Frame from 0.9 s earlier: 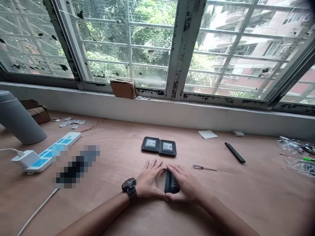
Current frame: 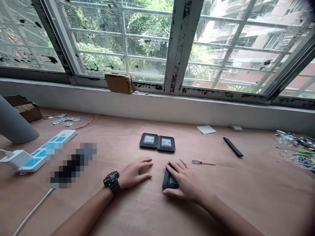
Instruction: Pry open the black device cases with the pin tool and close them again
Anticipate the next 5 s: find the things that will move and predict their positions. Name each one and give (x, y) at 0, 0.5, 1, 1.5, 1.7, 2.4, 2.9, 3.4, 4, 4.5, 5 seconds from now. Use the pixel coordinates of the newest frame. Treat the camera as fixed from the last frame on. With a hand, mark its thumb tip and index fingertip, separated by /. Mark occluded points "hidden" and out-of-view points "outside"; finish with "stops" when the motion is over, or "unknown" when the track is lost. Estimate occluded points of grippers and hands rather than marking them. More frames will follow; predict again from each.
black device case with label: (171, 178) (174, 179) (174, 174) (175, 174) (175, 174) (175, 173) (175, 173) (172, 181) (176, 181) stops
small red-handled pin tool: (201, 163) (201, 163) (201, 163) (201, 163) (201, 163) (201, 163) (201, 163) (196, 164) (189, 163) (189, 164) (187, 162)
left hand: (152, 177)/(154, 163) (152, 176)/(155, 163) (165, 191)/(175, 185) (165, 190)/(174, 184) (163, 188)/(173, 182) (163, 188)/(169, 182) (162, 187)/(169, 181) (165, 189)/(165, 168) (169, 188)/(172, 168) (166, 186)/(171, 169) (166, 186)/(171, 168)
right hand: (165, 195)/(164, 165) (171, 195)/(173, 164) (177, 190)/(176, 163) (177, 190)/(177, 163) (176, 189)/(177, 164) (175, 189)/(175, 163) (176, 190)/(176, 164) (198, 164)/(194, 162) (192, 156)/(186, 153) (194, 157)/(189, 156) (193, 157)/(188, 156)

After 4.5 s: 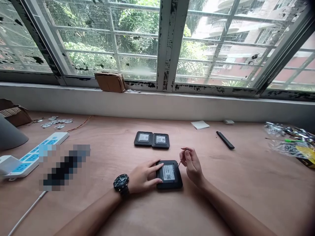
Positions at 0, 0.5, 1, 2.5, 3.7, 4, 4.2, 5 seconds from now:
black device case with label: (169, 174) (169, 175) (168, 175) (168, 175) (157, 170) (144, 166) (141, 168) (127, 161)
small red-handled pin tool: (182, 159) (179, 157) (176, 156) (160, 158) (187, 157) (187, 156) (187, 156) (192, 156)
left hand: (160, 181)/(164, 165) (160, 181)/(164, 164) (156, 185)/(159, 159) (151, 171)/(154, 161) (171, 194)/(178, 176) (152, 179)/(159, 168) (148, 180)/(157, 170) (129, 174)/(140, 166)
right hand: (186, 152)/(181, 151) (185, 152)/(180, 151) (177, 154)/(175, 148) (162, 154)/(155, 153) (183, 158)/(183, 159) (183, 156)/(183, 158) (182, 156)/(182, 158) (170, 156)/(167, 152)

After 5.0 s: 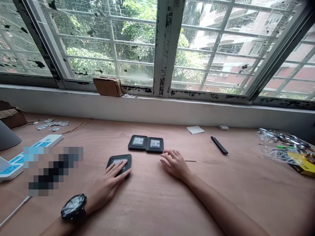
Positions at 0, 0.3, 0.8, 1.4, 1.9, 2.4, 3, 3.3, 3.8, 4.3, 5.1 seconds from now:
black device case with label: (119, 165) (110, 152) (124, 138) (124, 140) (136, 142) stops
black device case with green circuit board: (155, 144) (155, 145) (161, 147) (162, 153) (159, 179) (158, 178) (160, 180) (162, 179) (164, 175) (164, 179) (165, 179)
black device case with label: (138, 142) (138, 142) (138, 142) (141, 142) (153, 144) stops
small red-handled pin tool: (187, 161) (187, 161) (187, 161) (187, 161) (187, 161) (187, 161) (179, 157) (178, 155) (179, 159) (179, 164) (175, 161)
left hand: (120, 178)/(132, 170) (112, 162)/(120, 153) (131, 149)/(131, 139) (134, 149)/(136, 139) (146, 150)/(148, 141) (147, 160)/(153, 156) (156, 173)/(154, 170) (160, 180)/(160, 167) (157, 170)/(158, 163) (163, 186)/(161, 164) (156, 201)/(158, 162)
right hand: (163, 161)/(160, 157) (153, 157)/(153, 145) (156, 153)/(158, 150) (156, 162)/(155, 151) (153, 194)/(152, 177) (154, 192)/(151, 177) (177, 157)/(175, 157) (176, 155)/(174, 154) (183, 156)/(181, 151) (182, 163)/(177, 157) (179, 153)/(173, 149)

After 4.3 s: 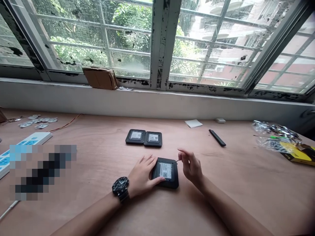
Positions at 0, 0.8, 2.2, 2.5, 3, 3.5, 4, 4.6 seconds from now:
small red-handled pin tool: (181, 158) (176, 154) (161, 153) (160, 152) (161, 151) (184, 153) (189, 153) (189, 153)
left hand: (165, 180)/(161, 159) (158, 196)/(158, 157) (144, 179)/(149, 160) (144, 179)/(149, 160) (144, 178)/(149, 160) (146, 168)/(149, 159) (162, 194)/(160, 156) (155, 191)/(156, 153)
right hand: (184, 156)/(178, 151) (181, 147)/(174, 143) (164, 147)/(159, 149) (162, 147)/(157, 150) (164, 144)/(158, 147) (180, 153)/(179, 152) (169, 165)/(172, 163) (156, 164)/(167, 159)

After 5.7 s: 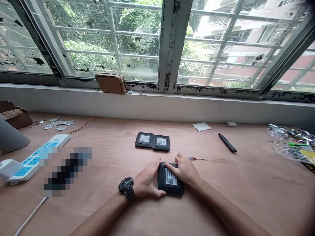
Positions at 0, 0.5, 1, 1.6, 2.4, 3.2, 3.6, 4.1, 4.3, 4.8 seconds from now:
black device case with green circuit board: (171, 179) (165, 179) (145, 181) (161, 180) (161, 180) (161, 180) (156, 181) (158, 176) (160, 177) (161, 178)
black case lid with label: hidden (176, 174) (176, 175) (175, 177) (175, 177) (186, 174) (164, 177) stops
left hand: (163, 197)/(163, 158) (161, 198)/(157, 160) (140, 193)/(137, 165) (143, 192)/(141, 162) (137, 193)/(136, 163) (147, 173)/(149, 158) (143, 164)/(145, 158) stops
right hand: (167, 163)/(176, 167) (175, 163)/(183, 165) (190, 174)/(183, 179) (193, 180)/(185, 174) (192, 200)/(185, 164) (181, 183)/(176, 156) (159, 196)/(154, 166) stops

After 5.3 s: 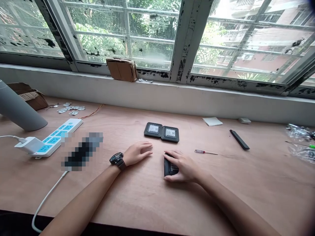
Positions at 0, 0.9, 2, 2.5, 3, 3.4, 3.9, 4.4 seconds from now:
small red-handled pin tool: (204, 152) (204, 152) (204, 152) (200, 151) (198, 150) (189, 150) (188, 152) (176, 147)
left hand: (152, 153)/(154, 148) (152, 153)/(154, 148) (166, 183)/(176, 179) (164, 175)/(167, 161) unknown
right hand: (167, 181)/(162, 155) (178, 187)/(173, 152) (184, 185)/(179, 162) (201, 156)/(197, 148) (203, 146)/(199, 143) (193, 149)/(189, 145) (190, 151)/(190, 147) (180, 143)/(175, 143)

